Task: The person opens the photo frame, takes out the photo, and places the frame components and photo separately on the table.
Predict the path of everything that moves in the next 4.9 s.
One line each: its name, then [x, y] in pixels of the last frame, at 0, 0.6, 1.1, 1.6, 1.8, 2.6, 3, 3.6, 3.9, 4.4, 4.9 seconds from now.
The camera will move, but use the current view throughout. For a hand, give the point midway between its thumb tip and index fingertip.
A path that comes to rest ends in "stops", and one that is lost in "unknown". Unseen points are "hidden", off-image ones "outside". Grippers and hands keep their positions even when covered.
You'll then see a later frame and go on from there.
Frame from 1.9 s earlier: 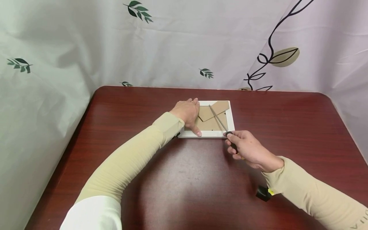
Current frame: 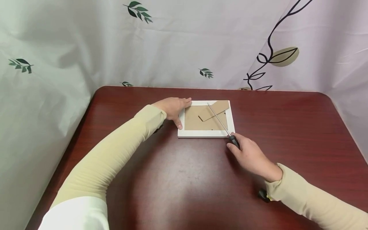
black-handled screwdriver: [227, 131] [225, 130] [226, 126] [225, 123] [226, 122] [224, 115] [223, 112] [222, 109] [221, 107] [217, 105] [216, 103]
left hand: [185, 115] [185, 116] [182, 118] [182, 118] [181, 120] [181, 125] [183, 131] [186, 135] [189, 144] [199, 150] [204, 150]
right hand: [227, 140] [227, 139] [227, 135] [227, 132] [228, 131] [228, 124] [228, 120] [228, 117] [227, 116] [223, 112] [220, 110]

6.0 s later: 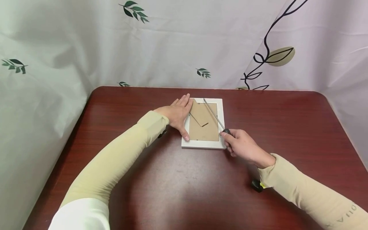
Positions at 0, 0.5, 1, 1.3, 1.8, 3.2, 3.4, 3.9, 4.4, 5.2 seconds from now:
black-handled screwdriver: [221, 125] [215, 131] stops
right hand: [221, 140] [213, 144] [212, 144] [212, 144] [212, 144] [209, 144] stops

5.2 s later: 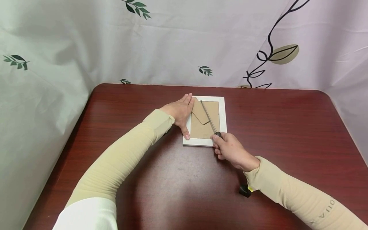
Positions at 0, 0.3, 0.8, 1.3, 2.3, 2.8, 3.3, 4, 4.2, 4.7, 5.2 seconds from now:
black-handled screwdriver: [214, 129] [214, 129] [214, 128] [217, 131] [218, 139] [215, 140] [218, 136] [220, 132] [221, 131] [224, 126] [224, 122]
right hand: [211, 140] [210, 138] [210, 138] [214, 143] [217, 147] [215, 151] [221, 143] [224, 138] unknown

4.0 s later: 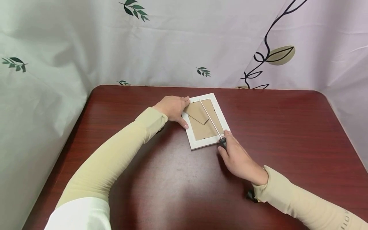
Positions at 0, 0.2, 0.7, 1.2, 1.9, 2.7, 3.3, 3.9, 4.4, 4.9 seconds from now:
black-handled screwdriver: [219, 133] [219, 131] [222, 126] [222, 122] [219, 114] [216, 109] [215, 105] [217, 103] [231, 106] [217, 127]
left hand: [186, 114] [185, 115] [183, 119] [183, 127] [187, 132] [195, 135] [199, 135] [198, 133] [181, 113] [185, 114]

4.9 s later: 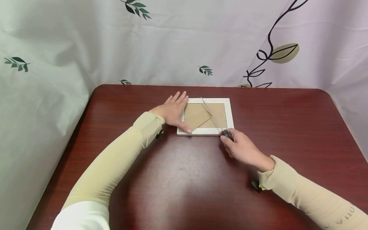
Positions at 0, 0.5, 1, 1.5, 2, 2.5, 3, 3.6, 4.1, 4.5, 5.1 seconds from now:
black-handled screwdriver: [220, 127] [214, 132] [211, 131] [210, 131] [210, 130] [210, 130] [210, 130] [210, 130] [210, 130] [210, 130] hidden
right hand: [219, 139] [213, 145] [209, 145] stops

